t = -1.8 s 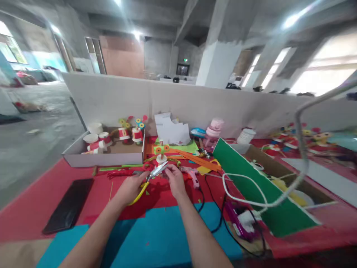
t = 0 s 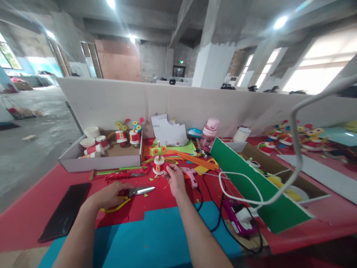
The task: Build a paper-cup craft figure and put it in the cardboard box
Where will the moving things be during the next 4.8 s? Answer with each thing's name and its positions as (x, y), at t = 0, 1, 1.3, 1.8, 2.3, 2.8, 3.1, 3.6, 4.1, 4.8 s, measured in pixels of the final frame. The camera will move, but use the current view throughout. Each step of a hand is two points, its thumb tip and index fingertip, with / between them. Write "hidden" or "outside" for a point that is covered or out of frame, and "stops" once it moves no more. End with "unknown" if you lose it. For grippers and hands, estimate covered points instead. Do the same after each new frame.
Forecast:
yellow-handled scissors: (127, 197) (114, 197) stops
pink hot glue gun: (190, 174) (190, 174) (190, 174) (189, 172) (188, 171) (193, 174) (174, 171) (167, 172) stops
left hand: (122, 198)/(135, 190) (147, 176)/(146, 179) (144, 173)/(142, 176) (147, 176)/(146, 178) (145, 179)/(148, 179) (142, 178)/(145, 179) (139, 178)/(144, 179) (139, 179)/(144, 179) (141, 182)/(147, 182) (141, 183)/(147, 182)
right hand: (167, 166)/(168, 167) (147, 180)/(149, 181) (151, 177)/(154, 180) (180, 172)/(178, 172) (193, 177)/(194, 179) (195, 173)/(192, 180) (176, 175)/(176, 178) (171, 178)/(170, 170) (171, 178)/(169, 169) (171, 178)/(169, 172)

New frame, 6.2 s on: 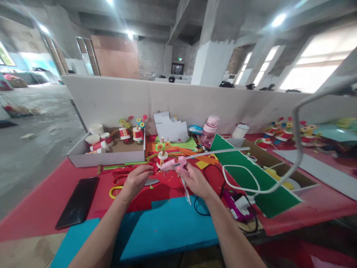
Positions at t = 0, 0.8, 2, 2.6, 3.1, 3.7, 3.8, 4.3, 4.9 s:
pink hot glue gun: (175, 165) (194, 161) hidden hidden hidden hidden hidden hidden hidden
paper-cup figure with orange eyes: (162, 156) (162, 156) (168, 154) stops
left hand: (150, 174)/(155, 174) (148, 172)/(153, 173) (155, 143)/(156, 143) (163, 135)/(162, 136) (161, 137)/(162, 138) (161, 137)/(162, 137) (162, 137)/(162, 138) (160, 134)/(159, 133) (165, 138)/(163, 139)
right hand: (179, 171)/(176, 164) (194, 165)/(194, 166) (164, 141)/(162, 138) (161, 141)/(160, 144) (162, 142)/(161, 144) (162, 143)/(161, 144) (162, 143)/(161, 144) (164, 144)/(163, 142) (164, 142)/(162, 141)

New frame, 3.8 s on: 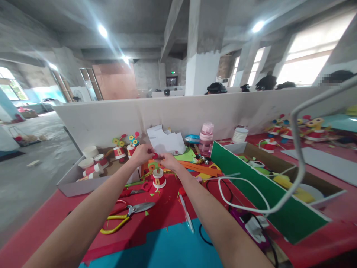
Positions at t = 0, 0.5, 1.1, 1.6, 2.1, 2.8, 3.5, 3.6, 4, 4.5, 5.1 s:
left hand: (153, 154)/(154, 155) (150, 152)/(150, 151) (156, 155)/(155, 156) (155, 153)/(155, 154) (156, 153)/(156, 154) (149, 155)/(148, 150) (155, 195)/(157, 196) (155, 196)/(158, 197) (152, 194)/(154, 190) (155, 189)/(153, 189) (134, 215)/(137, 207)
right hand: (154, 160)/(153, 162) (156, 161)/(156, 159) (156, 160)/(154, 158) (155, 157)/(155, 156) (155, 157)/(155, 157) (174, 147)/(169, 151) (157, 191)/(155, 197) (160, 188)/(158, 194) (162, 185)/(161, 195) (151, 197)/(157, 208) (155, 192)/(156, 202)

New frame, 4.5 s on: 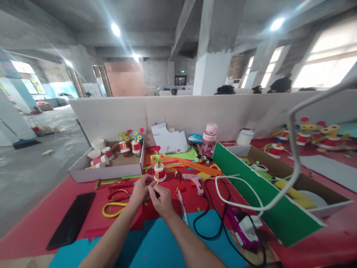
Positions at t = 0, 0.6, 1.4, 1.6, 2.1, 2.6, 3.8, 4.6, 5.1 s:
yellow-handled scissors: (126, 205) (129, 201) (118, 200) stops
left hand: (155, 181)/(153, 181) (135, 203)/(137, 196) (141, 182)/(143, 178) (148, 180)/(148, 176) (152, 190)/(155, 181) (151, 184)/(152, 184) (129, 177)/(129, 179) (126, 181)/(133, 178) (153, 183)/(154, 185)
right hand: (151, 188)/(155, 198) (154, 183)/(155, 192) (154, 183)/(154, 190) (162, 179)/(162, 188) (168, 176)/(168, 185) (168, 176)/(167, 184) (162, 178)/(164, 187) (162, 177)/(163, 186) (167, 175)/(167, 184)

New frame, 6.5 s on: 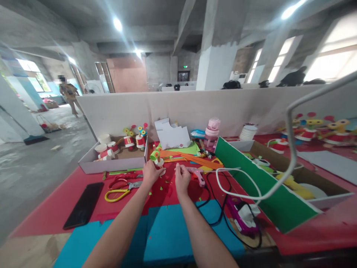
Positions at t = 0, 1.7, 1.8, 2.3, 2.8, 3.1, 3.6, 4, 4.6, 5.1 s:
small red paper circle: (152, 147) (161, 142) stops
red paper scraps: hidden hidden hidden (157, 189) (157, 185) (172, 181) (171, 180) (171, 178) (170, 179) (167, 183)
right hand: (178, 164)/(176, 172) (169, 194)/(170, 181) (168, 197)/(169, 182) (155, 186)/(158, 175) (156, 189)/(155, 185) (170, 181)/(167, 179) (172, 183)/(170, 183) (172, 180)/(169, 179) (169, 180)/(169, 181) (166, 179)/(164, 179)

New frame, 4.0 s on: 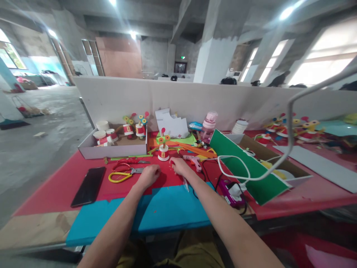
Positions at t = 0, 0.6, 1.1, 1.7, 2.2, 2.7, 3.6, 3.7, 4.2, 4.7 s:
red paper scraps: (172, 164) (171, 165) (168, 168) (171, 166) hidden hidden (159, 218) (160, 247) hidden hidden
right hand: (173, 165)/(169, 165) (170, 165)/(170, 166) (168, 164)/(165, 165) (170, 169)/(170, 168) (171, 165)/(170, 164) (166, 166)/(166, 167) (156, 222)/(154, 228) (161, 257)/(157, 261) (169, 158)/(166, 163) (165, 157)/(163, 162)

